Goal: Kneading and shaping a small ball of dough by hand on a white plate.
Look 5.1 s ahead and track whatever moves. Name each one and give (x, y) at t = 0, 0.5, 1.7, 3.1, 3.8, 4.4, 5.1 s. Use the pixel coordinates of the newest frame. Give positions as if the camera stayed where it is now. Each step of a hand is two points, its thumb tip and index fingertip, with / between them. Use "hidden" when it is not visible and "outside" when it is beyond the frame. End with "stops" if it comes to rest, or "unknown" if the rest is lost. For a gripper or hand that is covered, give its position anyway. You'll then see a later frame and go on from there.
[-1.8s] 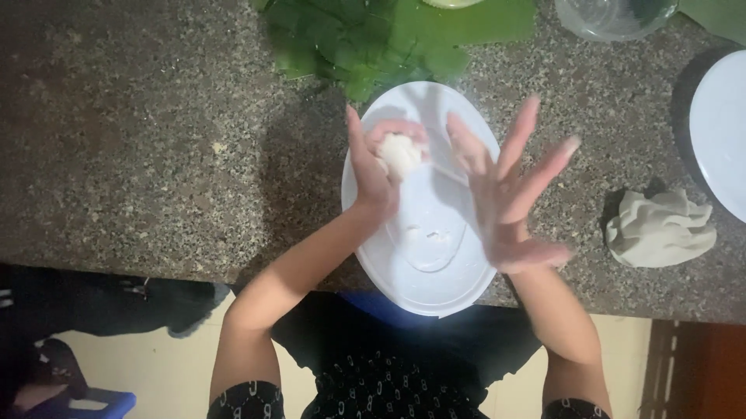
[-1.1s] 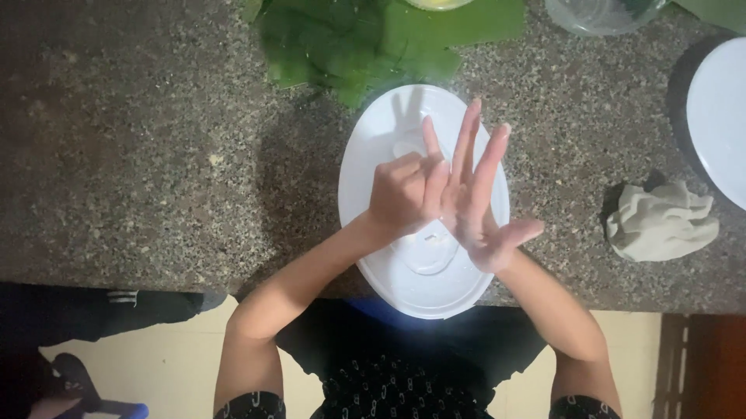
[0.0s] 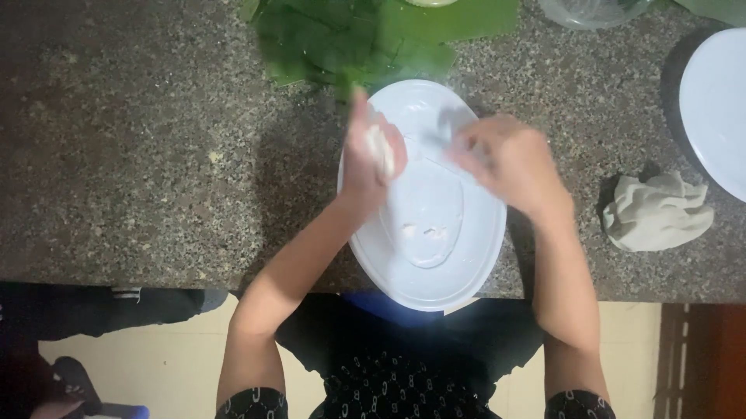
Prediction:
small white dough ball: (380, 152) (364, 124) (432, 195) (428, 207) stops
white plastic spoon: hidden (446, 156) outside outside (448, 168) (446, 185) (481, 106)
left hand: (386, 110)/(392, 139) (332, 86)/(389, 87) (443, 158)/(444, 134) (369, 92)/(419, 112) (352, 101)/(452, 101) (354, 110)/(459, 111) (350, 113)/(443, 110)
right hand: (447, 151)/(457, 145) (446, 162)/(454, 154) outside outside (455, 170)/(469, 182) (483, 179)/(505, 232) (511, 112)/(524, 131)

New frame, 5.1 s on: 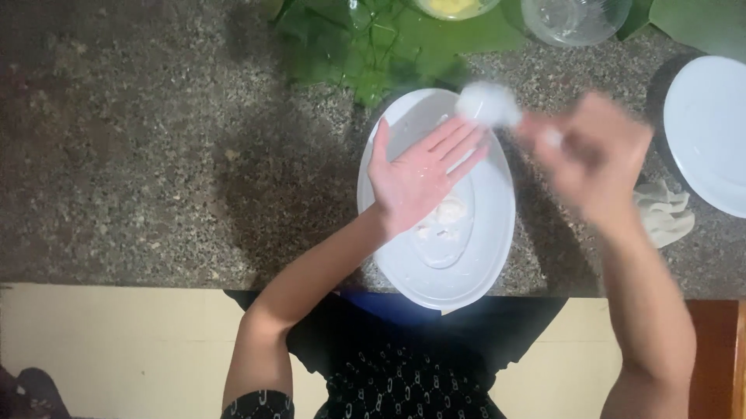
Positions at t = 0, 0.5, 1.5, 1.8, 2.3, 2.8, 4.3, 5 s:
white plastic spoon: (508, 116) outside (563, 15) (482, 135) (463, 167) (468, 169) (482, 131) (477, 133)
left hand: (382, 118)/(466, 119) (382, 118)/(463, 118) (372, 111)/(455, 108) (373, 107)/(464, 102) (380, 105)/(482, 110) (372, 109)/(474, 106) (312, 92)/(393, 54) (456, 127)/(465, 118)
right hand: (539, 123)/(545, 141) outside (574, 13)/(579, 12) (507, 140)/(502, 135) (484, 167)/(510, 186) (492, 168)/(517, 185) (475, 134)/(494, 116) (487, 144)/(492, 141)

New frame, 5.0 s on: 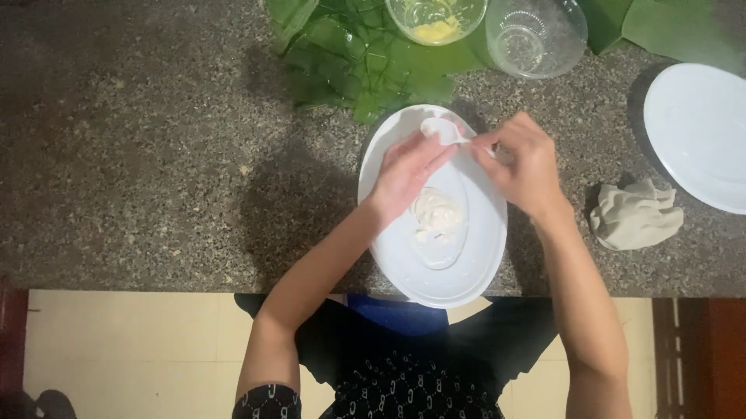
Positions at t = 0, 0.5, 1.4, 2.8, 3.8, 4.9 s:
white plastic spoon: (458, 137) (450, 154) (541, 41) (554, 61) stops
left hand: (439, 133)/(447, 126) (424, 130)/(424, 130) (369, 117)/(447, 120) (397, 143)/(435, 76) (501, 124)/(472, 65) (399, 179)/(385, 136)
right hand: (469, 148)/(474, 145) (458, 164)/(468, 172) (518, 37)/(538, 6) (534, 173)/(491, 119) (490, 171)/(447, 129) (409, 200)/(401, 189)

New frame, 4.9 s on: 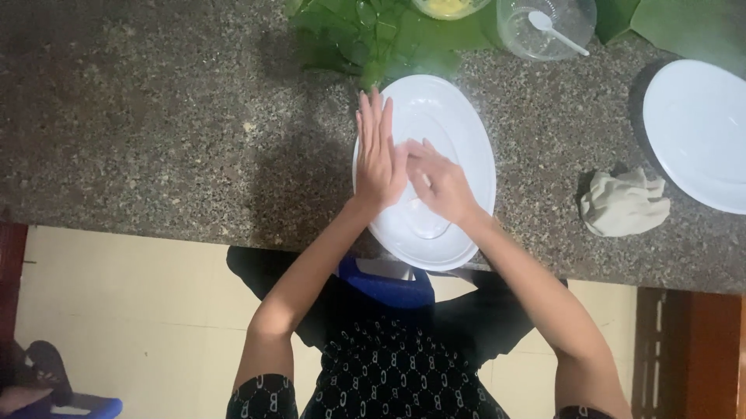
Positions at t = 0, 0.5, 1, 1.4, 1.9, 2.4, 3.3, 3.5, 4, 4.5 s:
small white dough ball: hidden (464, 156) (442, 116) (419, 125) (426, 108) (444, 121) (421, 123) (424, 123) (425, 122) (435, 126)
left hand: (398, 144)/(388, 101) (424, 100)/(443, 96) (450, 84)/(458, 89) (415, 85)/(432, 108) (392, 88)/(438, 81) (431, 91)/(459, 87) (417, 82)/(431, 122) (401, 81)/(433, 114) (385, 83)/(435, 105) (412, 85)/(454, 115)
right hand: (407, 169)/(400, 157) (482, 108)/(466, 149) (462, 87)/(512, 44) (452, 210)/(460, 159) (452, 234)/(440, 190) (439, 222)/(415, 178) (453, 244)/(422, 222) (434, 221)/(412, 186) (385, 262)/(399, 202) (467, 246)/(450, 213)

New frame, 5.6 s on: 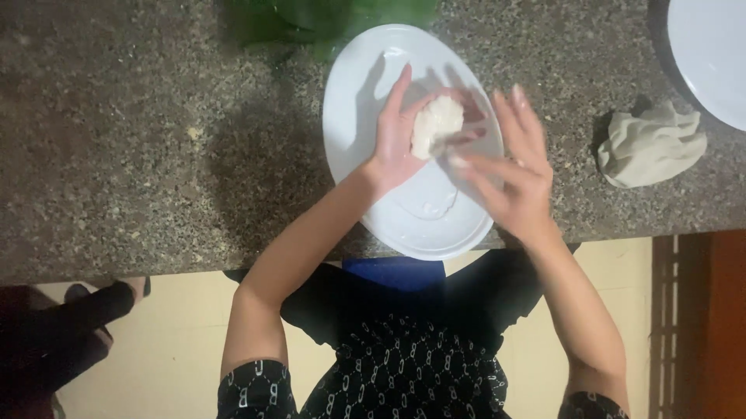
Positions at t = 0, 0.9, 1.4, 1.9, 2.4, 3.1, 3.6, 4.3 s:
small white dough ball: (436, 125) (414, 117) (418, 88) (390, 92) (407, 102) (408, 104) (409, 106) (423, 115)
white oval plate: (414, 142) (415, 131) (411, 124) (418, 133) (423, 136) (426, 138) (428, 139) (414, 130)
left hand: (407, 69)/(468, 95) (418, 65)/(414, 114) (402, 56)/(408, 30) (352, 49)/(407, 53) (384, 54)/(429, 72) (390, 61)/(434, 82) (384, 63)/(428, 94) (408, 60)/(460, 82)
right hand: (453, 175)/(449, 158) (452, 229)/(424, 184) (462, 175)/(430, 134) (459, 223)/(423, 191) (461, 208)/(433, 162) (467, 255)/(457, 187) (453, 264)/(435, 213) (492, 167)/(479, 99)

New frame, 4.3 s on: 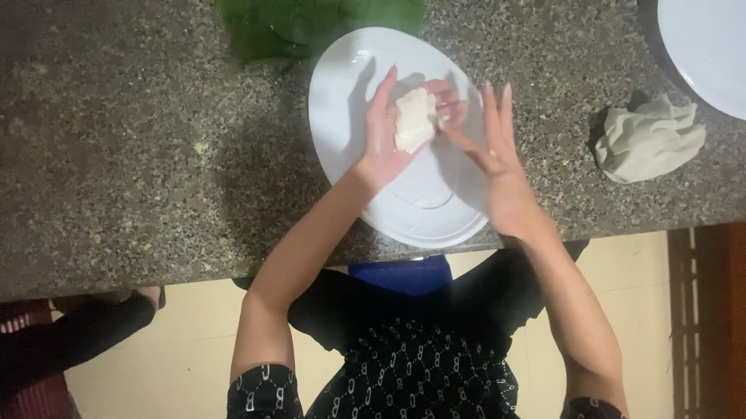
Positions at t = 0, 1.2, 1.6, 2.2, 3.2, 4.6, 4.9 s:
small white dough ball: (414, 119) (404, 105) (409, 119) (352, 65) (357, 74) (492, 70) hidden
white oval plate: (403, 137) (403, 137) (403, 137) (413, 129) (426, 137) stops
left hand: (396, 68)/(448, 85) (382, 55)/(429, 74) (392, 68)/(434, 93) (323, 42)/(350, 20) (332, 42)/(371, 40) (351, 61)/(448, 49) (365, 80)/(443, 74)
right hand: (480, 166)/(465, 101) (473, 237)/(438, 201) (447, 158)/(417, 124) (417, 190)/(426, 132) (384, 264)/(376, 193) (563, 30)/(507, 50) (414, 115)/(394, 84)

